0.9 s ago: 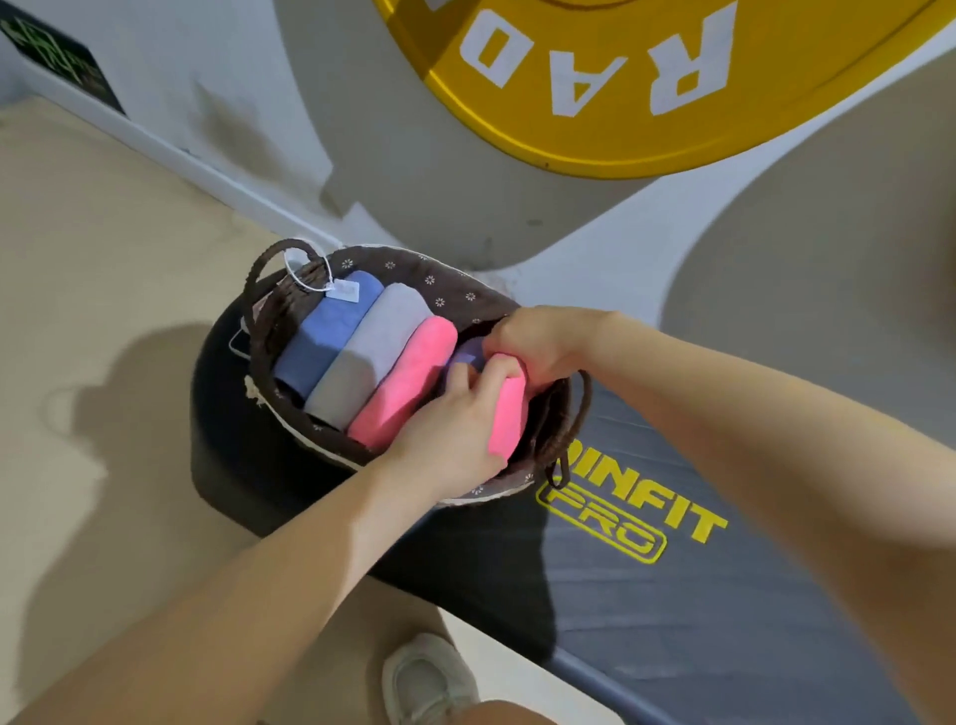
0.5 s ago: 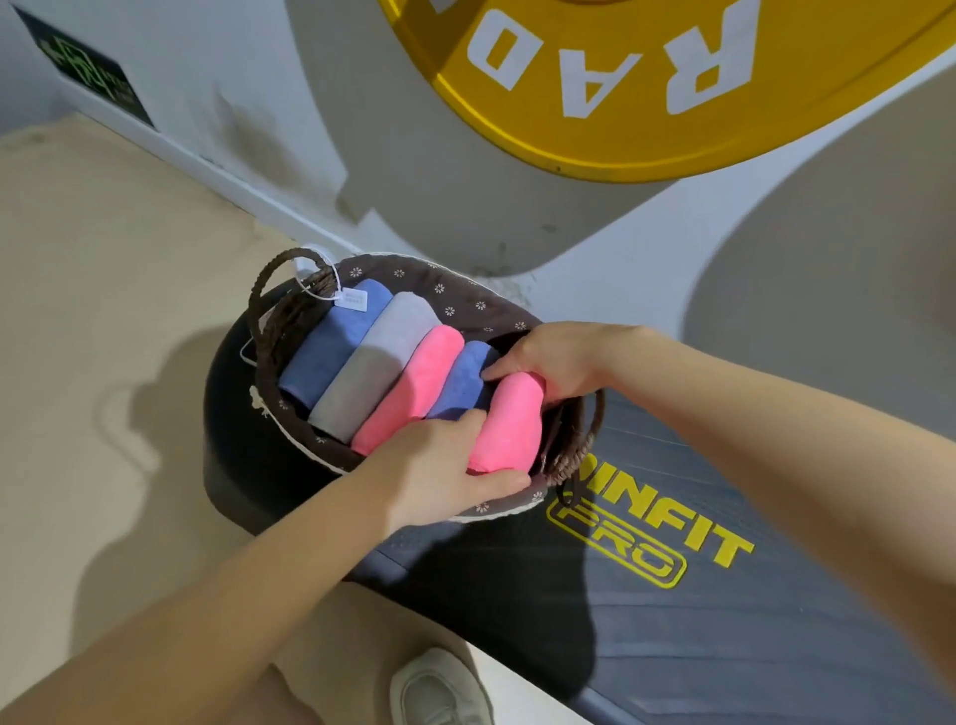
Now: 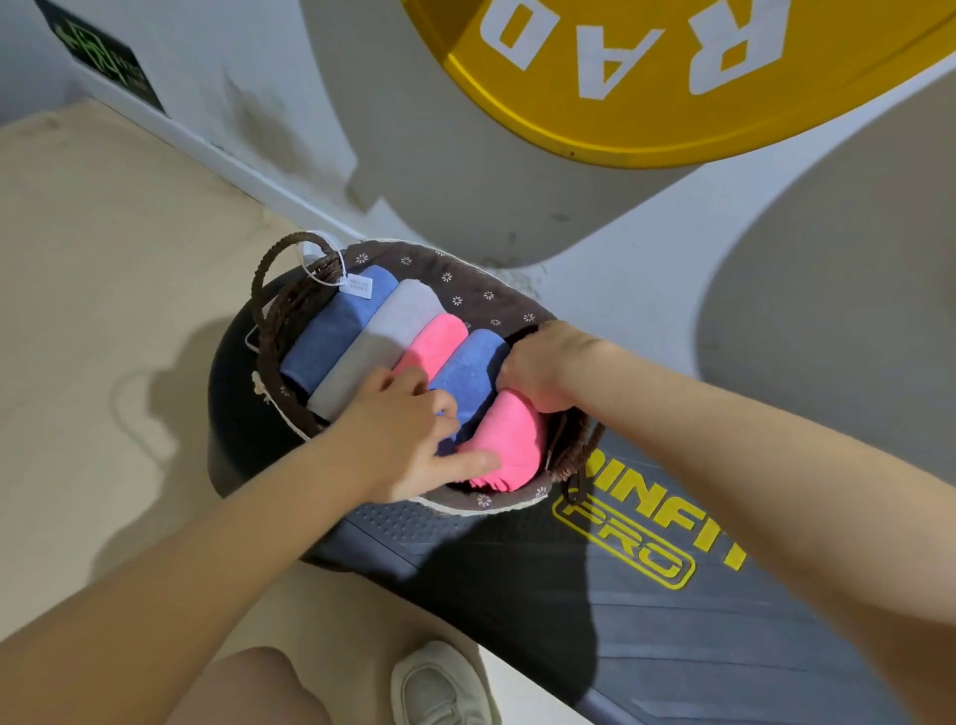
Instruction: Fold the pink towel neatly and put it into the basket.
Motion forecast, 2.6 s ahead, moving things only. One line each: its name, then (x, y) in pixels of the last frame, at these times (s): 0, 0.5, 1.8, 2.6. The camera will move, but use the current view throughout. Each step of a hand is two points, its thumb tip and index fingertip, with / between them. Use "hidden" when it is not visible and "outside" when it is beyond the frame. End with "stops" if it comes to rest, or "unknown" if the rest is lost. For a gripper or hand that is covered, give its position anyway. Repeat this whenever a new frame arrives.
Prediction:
rolled pink towel: (506, 439) (498, 434) (515, 394) (519, 396)
left hand: (501, 457)/(455, 440) (493, 462)/(446, 423) (449, 447)/(458, 363) (442, 442)/(433, 315)
right hand: (518, 385)/(500, 387) (533, 357)/(515, 326) (480, 434)/(514, 347) (429, 391)/(488, 350)

